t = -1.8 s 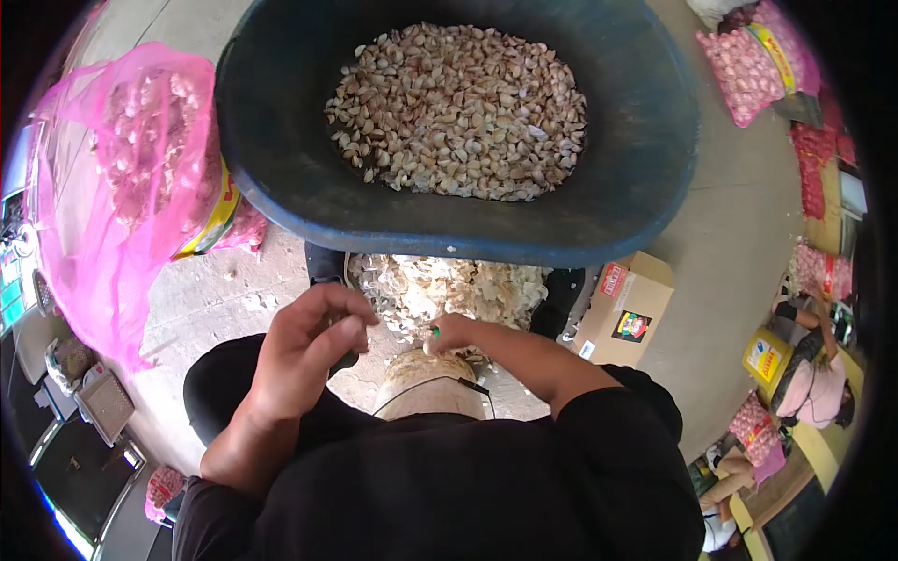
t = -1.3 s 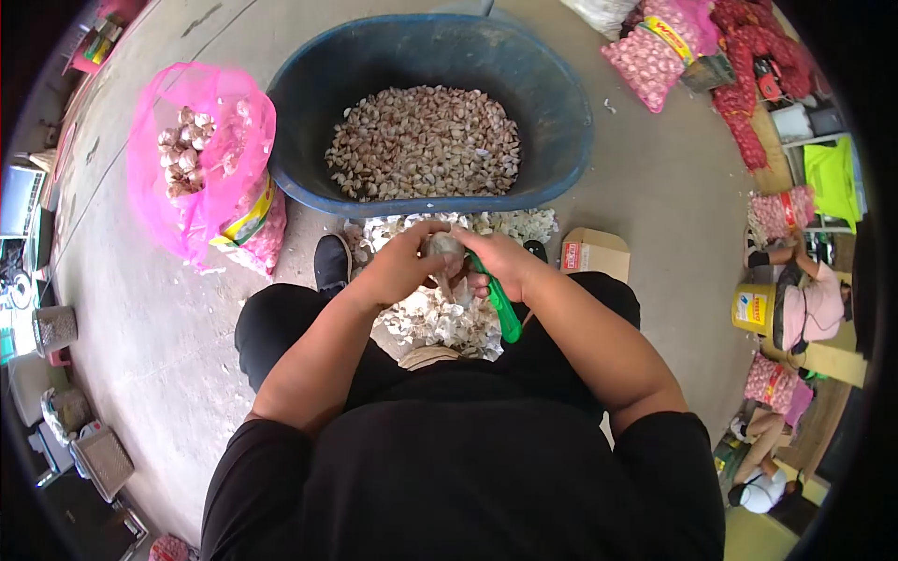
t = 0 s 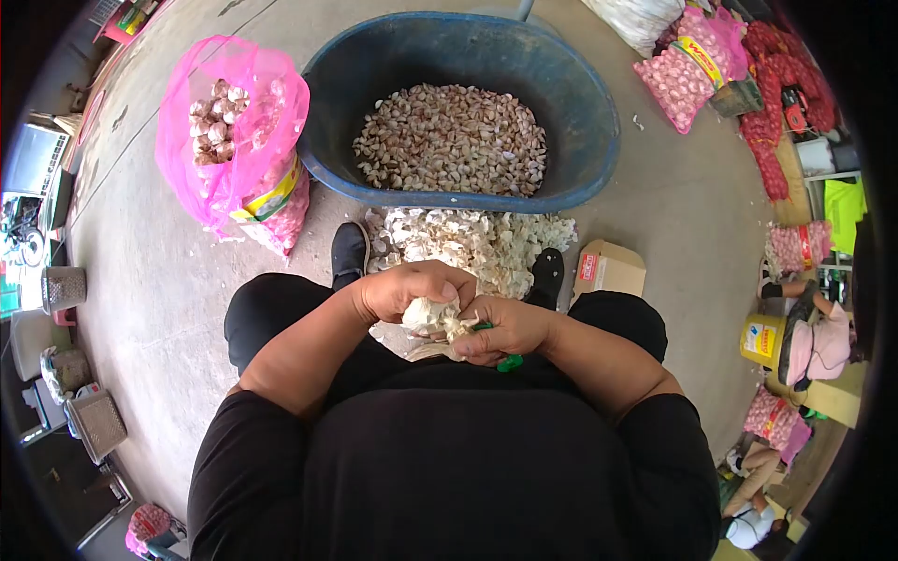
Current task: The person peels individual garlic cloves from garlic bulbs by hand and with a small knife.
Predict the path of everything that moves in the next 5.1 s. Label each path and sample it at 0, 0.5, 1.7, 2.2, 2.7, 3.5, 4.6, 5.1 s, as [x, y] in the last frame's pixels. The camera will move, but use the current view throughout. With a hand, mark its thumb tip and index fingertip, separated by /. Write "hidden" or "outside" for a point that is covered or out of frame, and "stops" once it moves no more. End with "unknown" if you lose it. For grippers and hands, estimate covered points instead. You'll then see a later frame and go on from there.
small green-handled knife: [491, 339] hidden [512, 243] [497, 246] [504, 238] [509, 244] [498, 246] [513, 246]
garlic bulb: [428, 314] [437, 246] [451, 236] [458, 239] [458, 239] [466, 251] [475, 227] [473, 239]
left hand: [445, 287]/[450, 317] [431, 212]/[458, 239] [451, 205]/[461, 221] [454, 211]/[464, 226] [474, 251]/[467, 228] [479, 265]/[471, 243] [475, 213]/[465, 217] [460, 207]/[473, 223]
right hand: [464, 330]/[476, 346] [489, 251]/[510, 256] [506, 256]/[515, 248] [499, 254]/[499, 247] [501, 248]/[499, 235] [517, 247]/[507, 241] [468, 238]/[481, 217] [491, 234]/[492, 229]

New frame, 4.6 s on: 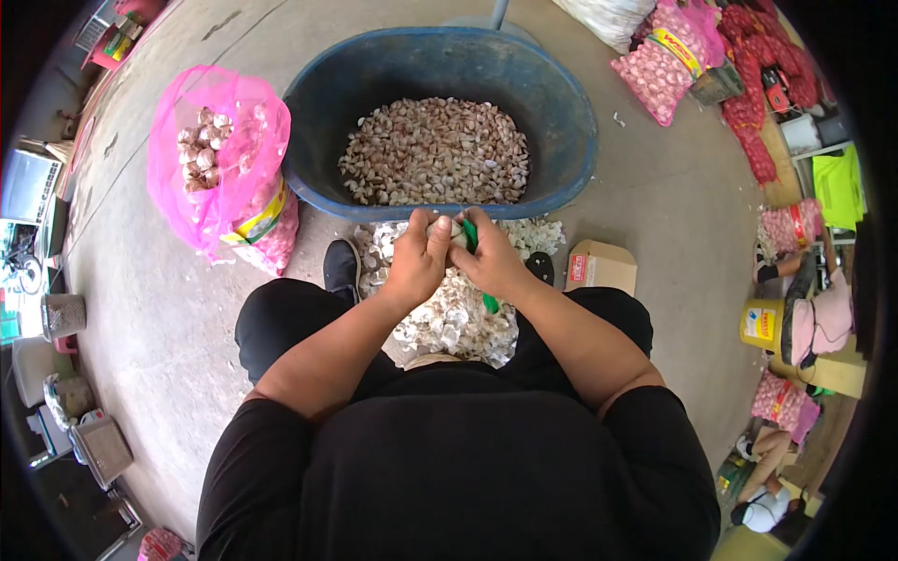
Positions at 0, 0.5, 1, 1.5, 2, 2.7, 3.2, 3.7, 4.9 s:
small green-handled knife: [476, 252] [489, 251] [491, 258] [499, 237] [492, 248] [491, 232] [474, 244] [511, 265] [481, 233]
garlic bulb: [452, 236] [450, 247] [441, 252] [444, 256] [441, 249] [443, 269] [441, 251] [433, 273] [444, 244]
left hand: [450, 222]/[442, 227] [435, 217]/[450, 232] [449, 232]/[458, 230] [448, 232]/[451, 234] [446, 217]/[456, 223] [462, 262]/[457, 245] [445, 255]/[437, 243] [453, 265]/[449, 259] [441, 231]/[432, 243]
right hand: [445, 247]/[458, 225] [466, 241]/[468, 236] [458, 234]/[464, 235] [465, 238]/[475, 228] [467, 224]/[475, 225] [460, 243]/[471, 228] [450, 241]/[460, 238] [493, 201]/[488, 221] [461, 231]/[468, 238]

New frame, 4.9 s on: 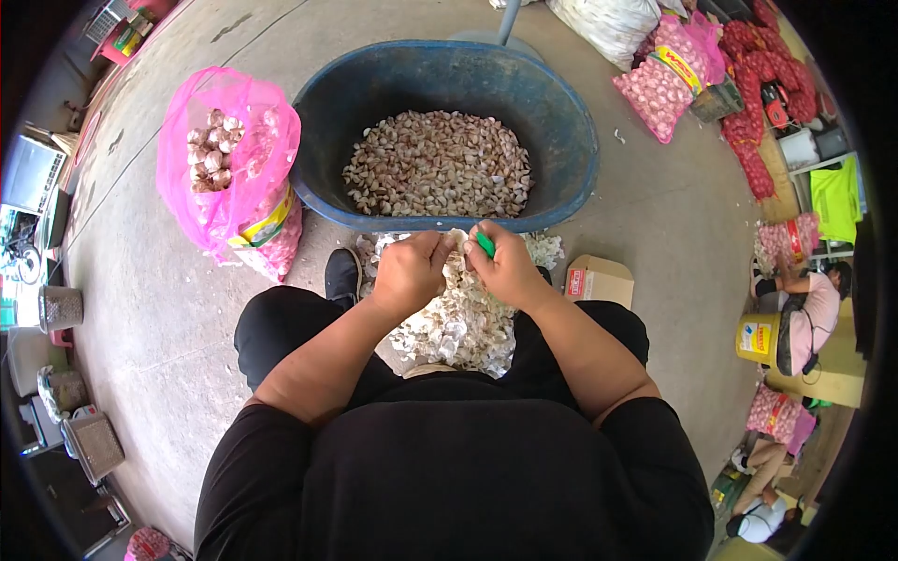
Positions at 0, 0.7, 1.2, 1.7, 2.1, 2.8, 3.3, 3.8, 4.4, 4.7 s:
small green-handled knife: [485, 245] [488, 271] [488, 274] [487, 265] [511, 269] [513, 264] [487, 275] [486, 279] [481, 292] [477, 286]
garlic bulb: [449, 255] [453, 278] [448, 285] [445, 282] [438, 295] [455, 273] [451, 244] [456, 248] [469, 257] [471, 238]
left hand: [447, 242]/[437, 254] [451, 248]/[457, 268] [448, 247]/[455, 274] [449, 240]/[458, 260] [459, 256]/[459, 276] [459, 258]/[455, 254] [462, 267]/[448, 217] [460, 251]/[449, 239] [429, 252]/[463, 271] [431, 235]/[459, 251]
right hand: [466, 243]/[472, 250] [462, 252]/[466, 253] [463, 258]/[458, 255] [456, 252]/[458, 250] [493, 215]/[486, 230] [498, 203]/[488, 210] [456, 243]/[462, 242] [456, 241]/[466, 244] [464, 240]/[465, 243] [474, 218]/[474, 220]

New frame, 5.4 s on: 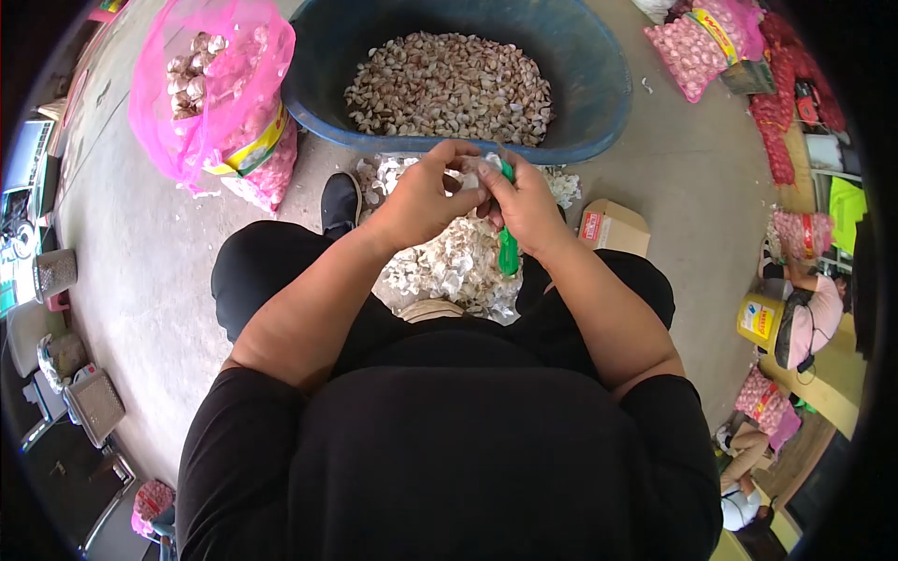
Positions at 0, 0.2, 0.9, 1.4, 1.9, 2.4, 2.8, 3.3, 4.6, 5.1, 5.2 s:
small green-handled knife: [508, 213] [506, 205] [509, 199] [496, 196] [500, 194] [506, 200] [534, 194] [510, 167] [509, 186] [520, 169] [521, 169]
garlic bulb: [469, 177] [464, 179] [462, 171] [466, 170] [470, 171] [480, 173] [468, 169] [481, 156] [478, 189] [469, 166] [470, 166]
left hand: [487, 196]/[477, 160] [474, 193]/[469, 168] [454, 154]/[458, 159] [460, 153]/[464, 172] [460, 146]/[472, 159] [465, 141]/[476, 161] [473, 148]/[477, 160] [477, 153]/[478, 158] [481, 209]/[470, 188] [475, 184]/[472, 158] [475, 184]/[472, 159]
right hand: [480, 166]/[478, 171] [478, 170]/[478, 171] [467, 171]/[479, 168] [465, 176]/[479, 174] [459, 183]/[480, 169] [475, 187]/[486, 174] [506, 155]/[498, 150] [478, 160]/[499, 175] [477, 198]/[495, 187] [486, 170]/[497, 160] [487, 170]/[499, 163]

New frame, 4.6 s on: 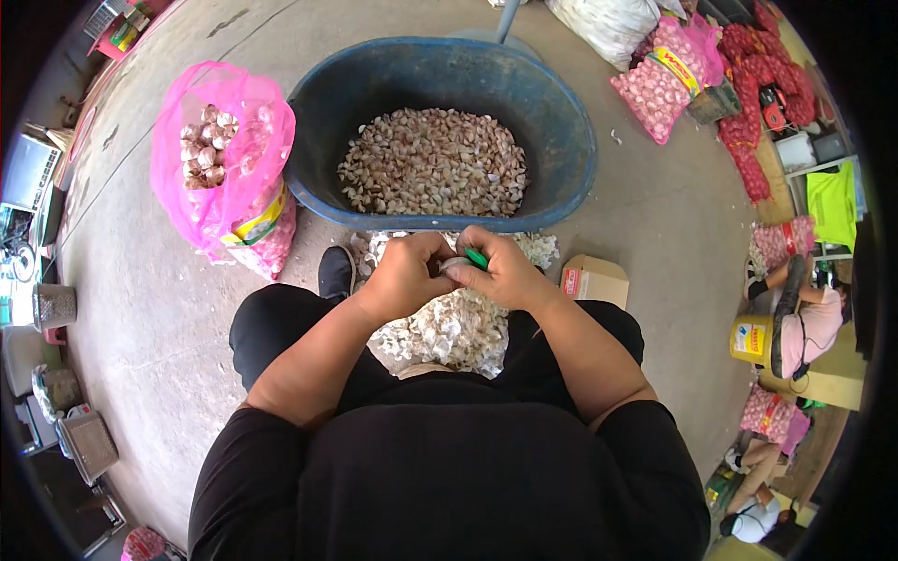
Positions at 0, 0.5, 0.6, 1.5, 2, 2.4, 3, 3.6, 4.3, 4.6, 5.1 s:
small green-handled knife: [477, 259] [485, 245] [486, 245] [495, 252] [476, 253] [478, 265] [485, 276] [518, 303] [536, 264] [539, 246] [531, 248]
garlic bulb: [452, 264] [444, 245] [445, 245] [445, 242] [442, 256] [445, 244] [451, 281] hidden hidden hidden hidden
left hand: [455, 280]/[446, 264] [450, 259]/[447, 238] [450, 259]/[447, 238] [457, 256]/[458, 225] [453, 278]/[440, 250] [452, 268]/[436, 232] [456, 300]/[451, 278] [427, 214]/[436, 210] [406, 308]/[408, 309] [420, 311]/[422, 307] [421, 306]/[416, 306]
right hand: [451, 272]/[466, 261] [457, 248]/[466, 239] [458, 248]/[467, 241] [477, 235]/[481, 238] [447, 266]/[461, 248] [448, 255]/[454, 249] [453, 273]/[464, 275] [499, 246]/[483, 244] [518, 246]/[510, 244] [525, 238]/[518, 236] [510, 240]/[505, 240]

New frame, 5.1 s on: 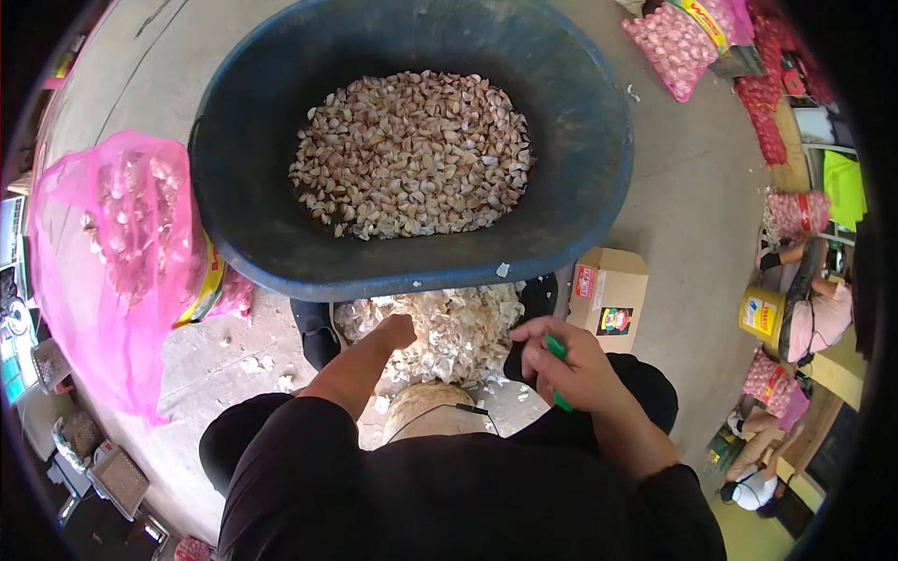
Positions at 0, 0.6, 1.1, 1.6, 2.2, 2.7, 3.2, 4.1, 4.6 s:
small green-handled knife: [557, 363] [492, 419] [511, 448] [509, 448] [505, 386] [512, 384] [529, 407] [509, 406] [502, 423]
chunk of garlic cloves: hidden [460, 420] [423, 453] [451, 435] [456, 372] [451, 392] [475, 407] [456, 402] [449, 412]
left hand: [413, 335]/[407, 333] [452, 401]/[466, 413] [439, 470]/[435, 432] [448, 443]/[456, 409] [469, 412]/[480, 349] [472, 421]/[471, 373] [467, 439]/[474, 383] [478, 432]/[469, 391] [486, 439]/[447, 384]
right hand: [528, 353]/[520, 341] [463, 445]/[467, 405] [468, 469]/[493, 434] [476, 434]/[478, 432] [466, 381]/[481, 356] [470, 391]/[485, 358] [496, 387]/[498, 386] [469, 396]/[478, 378] [469, 410]/[473, 392]

